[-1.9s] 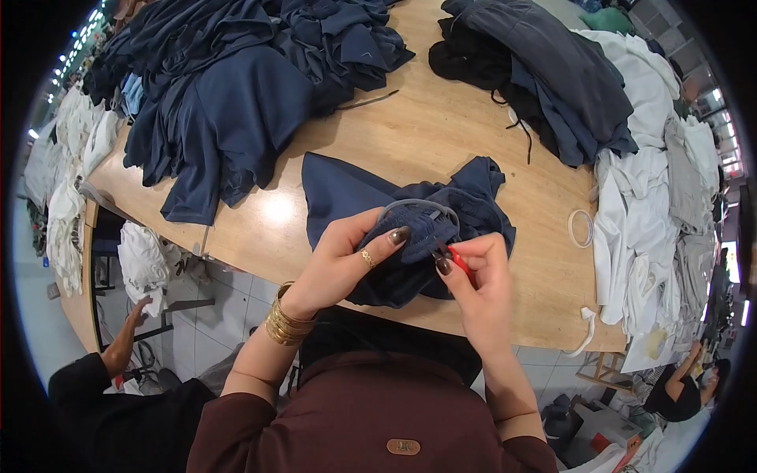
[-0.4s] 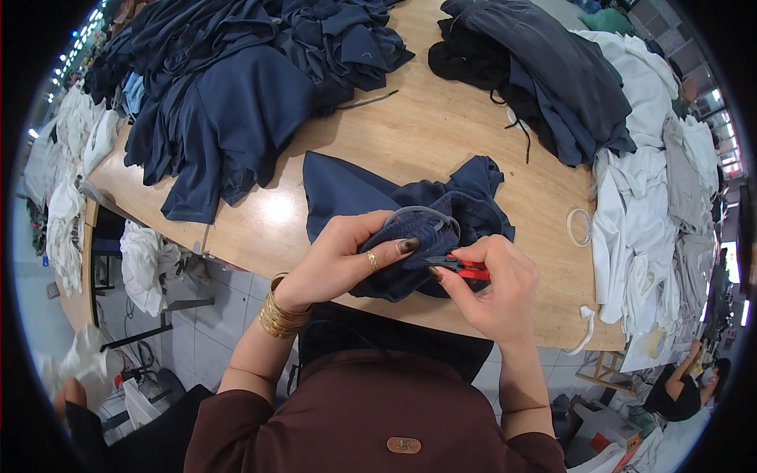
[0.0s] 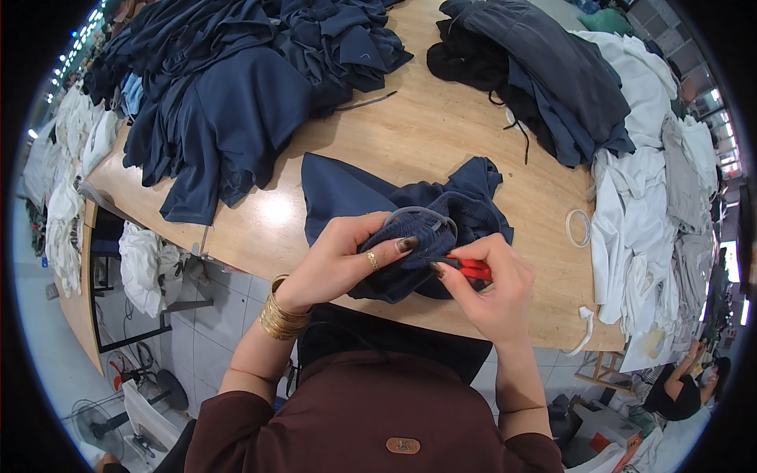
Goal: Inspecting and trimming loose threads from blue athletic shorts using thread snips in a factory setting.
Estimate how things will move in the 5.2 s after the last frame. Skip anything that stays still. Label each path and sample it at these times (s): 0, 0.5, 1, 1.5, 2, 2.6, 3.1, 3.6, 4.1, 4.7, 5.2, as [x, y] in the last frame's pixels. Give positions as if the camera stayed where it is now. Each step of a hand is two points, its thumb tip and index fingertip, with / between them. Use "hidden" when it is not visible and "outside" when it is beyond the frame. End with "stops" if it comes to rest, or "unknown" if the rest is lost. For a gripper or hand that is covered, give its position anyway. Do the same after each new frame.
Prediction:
red thread snips: [466, 267] [491, 261] [513, 261] [470, 252] [471, 252] [499, 211] [475, 265] [480, 251] [397, 272] [519, 240] [684, 180]
navy drawstring shorts: [408, 225] [406, 224] [408, 225] [407, 228] [407, 227] [411, 235] [378, 195] [372, 195] [389, 197] [400, 198] [422, 76]
left hand: [404, 243]/[412, 235] [402, 243]/[417, 231] [403, 248]/[413, 230] [399, 259]/[416, 238] [398, 261]/[417, 240] [344, 246]/[368, 217] [290, 260]/[273, 216] [275, 242]/[273, 227] [354, 255]/[357, 249] [319, 219]/[300, 192] [188, 26]/[206, 5]
right hand: [439, 269]/[460, 258] [457, 239]/[467, 233] [477, 243]/[480, 248] [450, 252]/[469, 240] [447, 249]/[464, 244] [485, 217]/[489, 195] [471, 266]/[473, 251] [467, 245]/[469, 231] [380, 270]/[383, 240] [487, 230]/[480, 228] [695, 150]/[700, 155]

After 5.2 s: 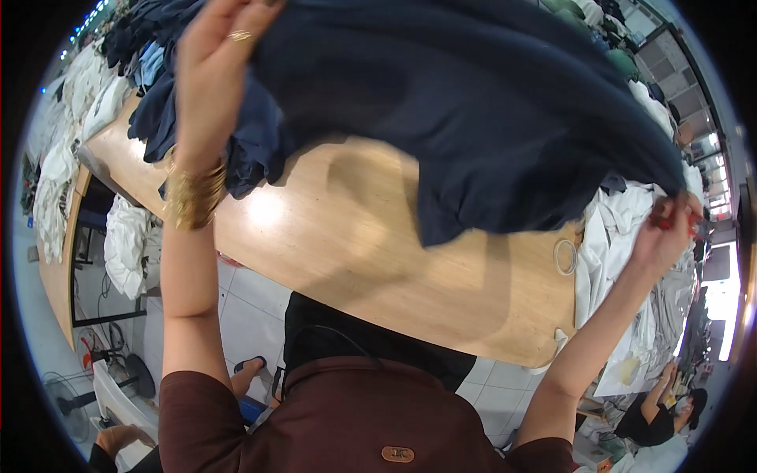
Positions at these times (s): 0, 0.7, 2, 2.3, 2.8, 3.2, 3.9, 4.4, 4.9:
red thread snips: [669, 220] [554, 263] [543, 214] [583, 246] [552, 298] [493, 321] [561, 289] [542, 293] [385, 247]
navy drawstring shorts: [467, 106] [421, 237] [439, 273] [474, 245] [438, 273] [451, 272] [461, 274] [421, 276] [433, 273]
left hand: [265, 0]/outside [320, 185]/[326, 172] [443, 176]/[437, 168] [421, 165]/[427, 158] [387, 269]/[394, 262] [424, 247]/[443, 227] [449, 173]/[455, 182] [304, 191]/[311, 185] [302, 269]/[292, 261]
right hand: [682, 194]/[686, 200] [544, 255]/[539, 248] [538, 221]/[546, 215] [564, 233]/[570, 229] [539, 295]/[545, 294] [478, 317]/[499, 299] [545, 276]/[540, 289] [524, 275]/[526, 258] [380, 249]/[371, 234]

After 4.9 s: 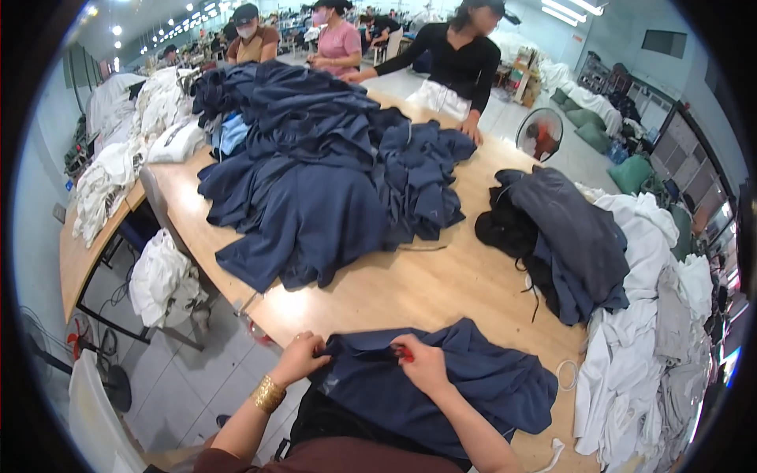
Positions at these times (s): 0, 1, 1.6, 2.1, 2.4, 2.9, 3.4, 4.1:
red thread snips: [406, 354] [546, 329] [504, 403] [548, 407] [503, 392] [463, 413] [599, 362] [613, 363]
navy drawstring shorts: [444, 381] [471, 375] [458, 379] [457, 381] [451, 373] [425, 359] [477, 348] [481, 353]
left hand: [328, 360]/[321, 351] [414, 322]/[421, 322] [356, 345]/[371, 341] [411, 379]/[427, 367] [465, 360]/[451, 331] [410, 318]/[424, 285] [446, 261]/[452, 278] [442, 271]/[448, 286]
right hand: [401, 355]/[396, 341] [525, 324]/[525, 328] [496, 404]/[498, 391] [536, 404]/[550, 391] [486, 385]/[495, 354] [447, 408]/[456, 399] [581, 351]/[577, 350] [593, 351]/[589, 351]

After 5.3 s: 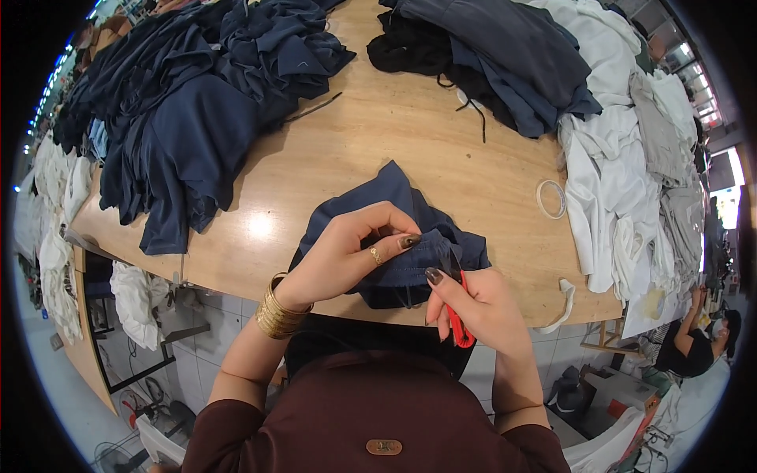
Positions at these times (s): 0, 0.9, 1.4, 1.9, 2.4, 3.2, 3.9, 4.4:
red thread snips: [458, 293] [448, 295] [448, 295] [447, 295] [460, 278] [429, 254] [482, 243] [425, 247]
navy drawstring shorts: [396, 242] [392, 243] [392, 243] [392, 242] [392, 242] [392, 238] [382, 242] [368, 239]
right hand: [431, 273]/[436, 318] [420, 282]/[437, 321] [420, 284]/[436, 322] [418, 285]/[437, 323] [434, 267]/[432, 289] [422, 257]/[428, 241] [444, 230]/[451, 221] [423, 246]/[423, 232]

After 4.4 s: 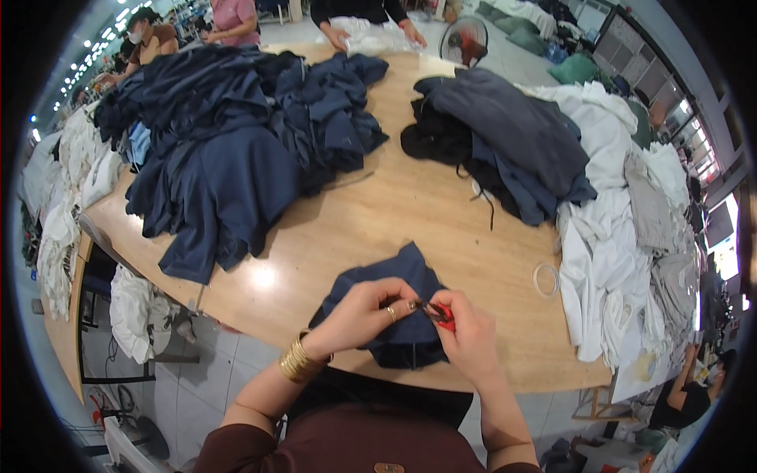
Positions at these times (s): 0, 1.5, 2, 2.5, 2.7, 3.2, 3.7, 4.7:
red thread snips: [439, 315] [445, 317] [448, 316] [444, 317] [457, 313] [457, 321] stops
right hand: [437, 314]/[439, 302] [433, 318]/[446, 310] [435, 317]/[447, 311] [434, 318]/[444, 310] [437, 311]/[448, 305] [438, 321]/[451, 313] stops

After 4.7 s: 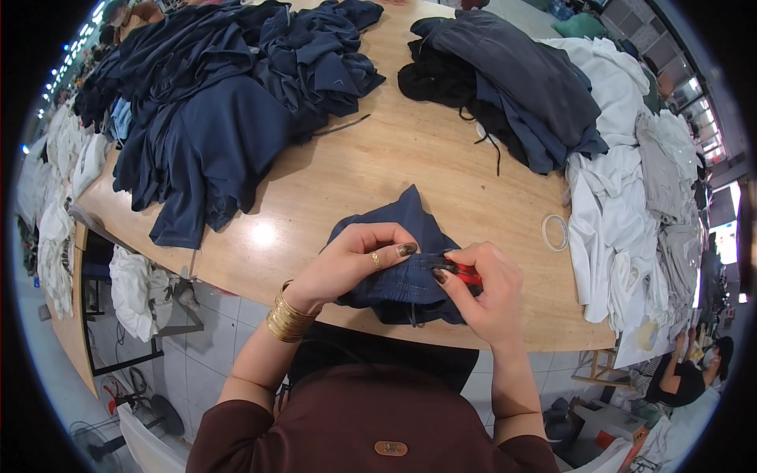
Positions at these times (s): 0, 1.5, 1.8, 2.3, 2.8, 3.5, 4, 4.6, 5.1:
red thread snips: [461, 272] hidden [505, 160] [508, 229] [531, 240] [513, 257] [483, 211] [454, 252] [454, 251]
navy drawstring shorts: hidden [593, 13] [547, 87] stops
navy drawstring shorts: [220, 144] [220, 144] [220, 144] [222, 144] [209, 62] [390, 234] [393, 236] [386, 244] [386, 248]

